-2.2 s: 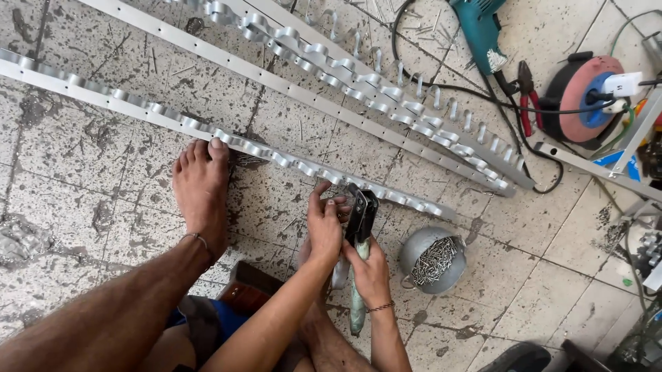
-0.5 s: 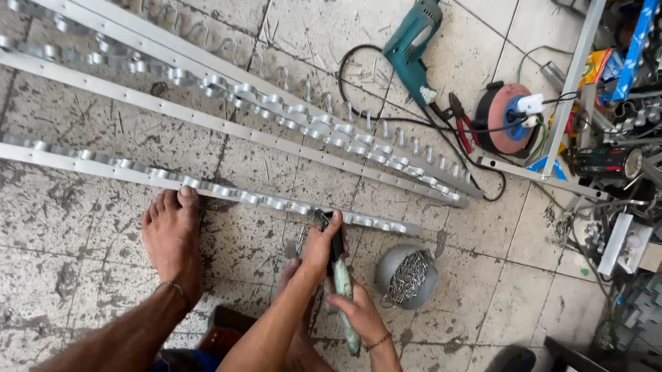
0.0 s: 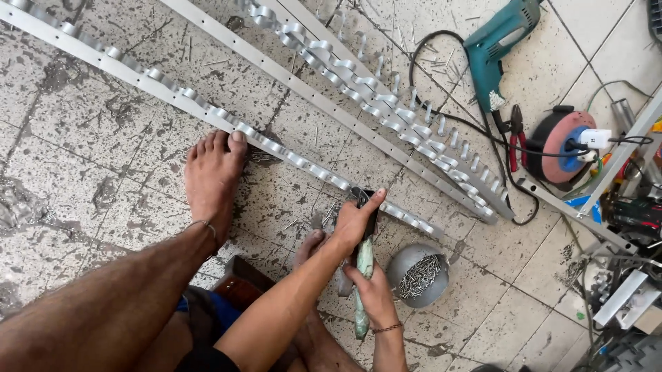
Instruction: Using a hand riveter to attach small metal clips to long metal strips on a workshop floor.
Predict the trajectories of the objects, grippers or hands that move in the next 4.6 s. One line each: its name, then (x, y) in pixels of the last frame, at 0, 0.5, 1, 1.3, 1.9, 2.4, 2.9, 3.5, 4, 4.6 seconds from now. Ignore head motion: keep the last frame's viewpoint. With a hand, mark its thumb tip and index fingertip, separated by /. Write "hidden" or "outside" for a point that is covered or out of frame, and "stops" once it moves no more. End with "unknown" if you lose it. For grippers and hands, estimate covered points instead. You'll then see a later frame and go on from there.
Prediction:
hand riveter with pale green handle: (365, 251) (361, 232) (359, 242) (387, 235) (363, 236) (372, 231) (371, 235) (369, 240) (382, 248) (398, 281)
long aluminium strip with wavy clips: (243, 132) (243, 132) (243, 132) (243, 132) (243, 132) (243, 132) (243, 132) (243, 132) (243, 132) (250, 109)
left hand: (382, 194)/(376, 218) (381, 198)/(374, 221) (375, 191)/(379, 221) (387, 192)/(388, 220) (375, 191)/(385, 220) (378, 186)/(382, 214) (376, 186)/(385, 213) (371, 195)/(385, 223) (372, 223)/(385, 247) (401, 252)/(400, 285)
right hand: (348, 269)/(344, 262) (353, 244)/(371, 223) (335, 258)/(340, 257) (384, 277)/(390, 263) (349, 260)/(354, 267) (343, 265)/(345, 263) (347, 274)/(349, 268) (345, 270)/(349, 275) (421, 285)/(426, 273) (390, 198)/(387, 193)

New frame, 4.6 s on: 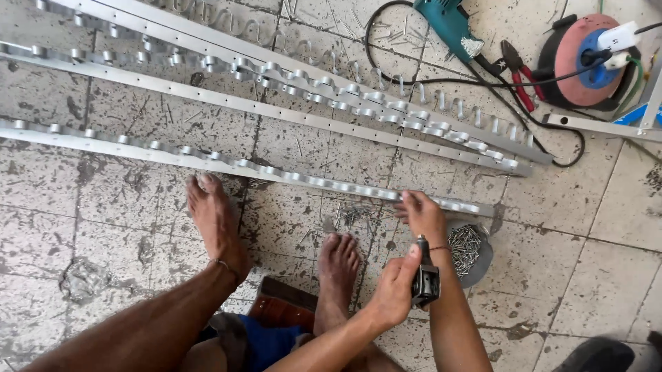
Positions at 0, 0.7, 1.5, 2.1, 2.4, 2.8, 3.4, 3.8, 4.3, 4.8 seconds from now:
hand riveter with pale green handle: (424, 281) (428, 272) (422, 291) (404, 273) (405, 274) (392, 277) (403, 274) (413, 286) (374, 239) (408, 257)
long aluminium strip with wavy clips: (243, 168) (273, 167) stops
small silver rivet: hidden hidden (521, 277) (518, 297) (512, 295) (498, 286) (382, 202) hidden hidden hidden
left hand: (415, 251)/(430, 284) (422, 241)/(431, 282) (483, 301)/(452, 318) (499, 336)/(451, 316) (496, 338)/(450, 316) (484, 322)/(460, 258) (388, 215)/(388, 191) (413, 235)/(410, 210) (349, 197)/(352, 177) (372, 222)/(376, 201)
right hand: (405, 197)/(403, 193) (459, 260)/(475, 250) (519, 291)/(536, 272) (518, 302)/(541, 273) (513, 298)/(534, 273) (492, 289)/(511, 261) (403, 335)/(423, 249) (390, 312)/(400, 244) (365, 274)/(373, 241) (393, 265)/(388, 266)

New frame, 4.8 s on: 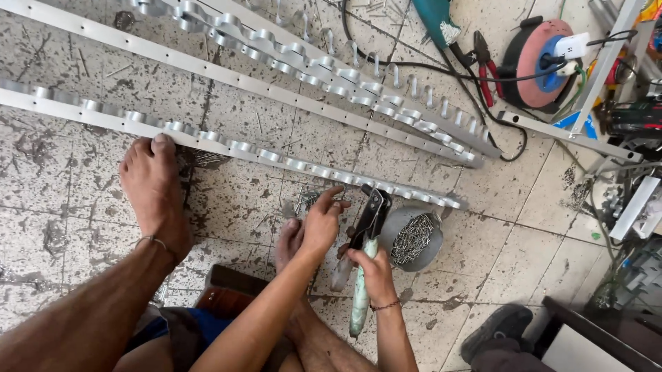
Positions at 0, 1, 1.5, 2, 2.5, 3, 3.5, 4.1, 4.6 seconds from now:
hand riveter with pale green handle: (367, 246) (368, 222) (376, 216) (369, 224) (373, 224) (364, 222) (368, 263) (381, 263) (369, 252)
left hand: (335, 208)/(340, 186) (384, 188)/(376, 212) (389, 190)/(383, 206) (396, 189)/(389, 208) (392, 183)/(378, 197) (396, 177)/(382, 194) (364, 211)/(385, 236) (436, 260)/(409, 275) (436, 280)/(402, 278)

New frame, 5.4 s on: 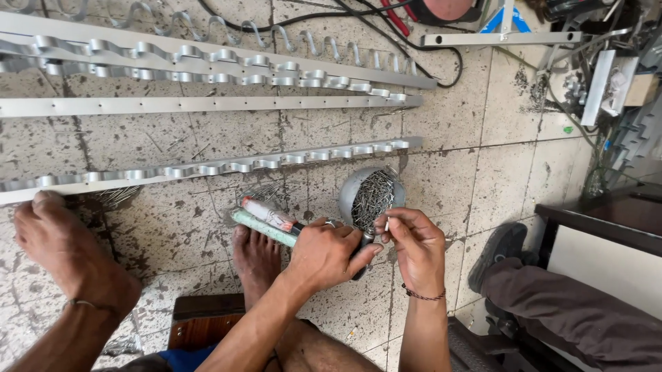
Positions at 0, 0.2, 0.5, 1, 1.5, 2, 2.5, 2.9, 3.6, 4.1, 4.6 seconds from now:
hand riveter with pale green handle: (297, 235) (290, 232) (284, 229) (288, 232) (289, 231) (286, 235) (320, 250) (311, 256) (299, 219) (303, 223) (311, 220)
long aluminium strip with wavy clips: (212, 169) (212, 169) (212, 169) (212, 169) (212, 169) (212, 169) (212, 169) (185, 163) (128, 174) stops
small silver rivet: (385, 225) (384, 215) (365, 214) (363, 217) (367, 219) (358, 226) (351, 201) (367, 220) (234, 154) (256, 178) hidden
left hand: (372, 249)/(351, 250) (366, 248)/(343, 245) (359, 246)/(339, 244) (361, 246)/(342, 247) (362, 248)/(341, 249) (361, 241)/(353, 200) (351, 210)/(359, 197) (363, 229)/(369, 215) (245, 160)/(244, 147) (260, 182)/(260, 167) (314, 186)/(307, 193)
right hand: (394, 222)/(390, 209) (385, 222)/(382, 205) (368, 216)/(364, 211) (366, 214)/(360, 211) (369, 218)/(363, 217) (364, 227)/(355, 227) (407, 178)/(428, 154) (394, 159)/(397, 137) (320, 279)/(324, 237) (305, 257)/(302, 236) (305, 243)/(303, 225)

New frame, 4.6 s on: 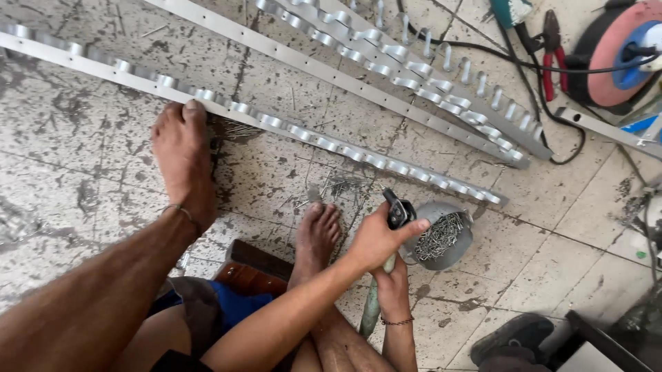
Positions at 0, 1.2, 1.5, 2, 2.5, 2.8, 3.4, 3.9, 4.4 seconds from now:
hand riveter with pale green handle: (391, 248) (381, 235) (376, 228) (371, 227) (372, 231) (377, 231) (372, 222) (407, 274) (405, 287)
left hand: (424, 226)/(402, 224) (403, 171)/(394, 197) (406, 171)/(398, 197) (395, 165)/(380, 200) (399, 173)/(385, 204) (398, 174)/(385, 198) (397, 168)/(388, 191) (393, 211)/(399, 236) (449, 262)/(435, 287)
right hand: (370, 264)/(373, 245) (351, 250)/(359, 238) (356, 236)/(356, 238) (348, 240)/(350, 237) (360, 254)/(362, 247) (349, 271)/(364, 267) (355, 240)/(352, 233) (402, 324)/(396, 308) (437, 252)/(441, 243)

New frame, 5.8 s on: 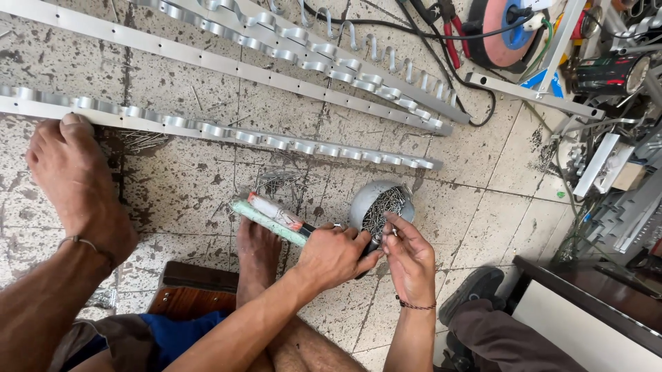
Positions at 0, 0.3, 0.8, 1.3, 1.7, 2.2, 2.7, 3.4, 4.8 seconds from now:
hand riveter with pale green handle: (304, 234) (303, 233) (299, 236) (362, 219) (335, 228) (294, 215) (297, 215) (310, 211) (295, 217)
small silver rivet: (393, 230) (389, 229) (374, 233) (343, 166) (298, 153) hidden hidden hidden hidden
left hand: (375, 253)/(356, 246) (373, 255)/(355, 246) (371, 253)/(362, 210) (352, 178)/(347, 156) (310, 164)/(304, 140) (310, 168)/(293, 172) (255, 148)/(290, 170) (285, 159)/(294, 183) (260, 148)/(295, 175)
right hand: (389, 238)/(386, 214) (390, 225)/(376, 229) (378, 234)/(372, 251) (362, 299)/(372, 225) (314, 263)/(326, 222) (283, 229)/(281, 204) (288, 237)/(296, 212) (320, 249)/(330, 248) (285, 250)/(298, 255)

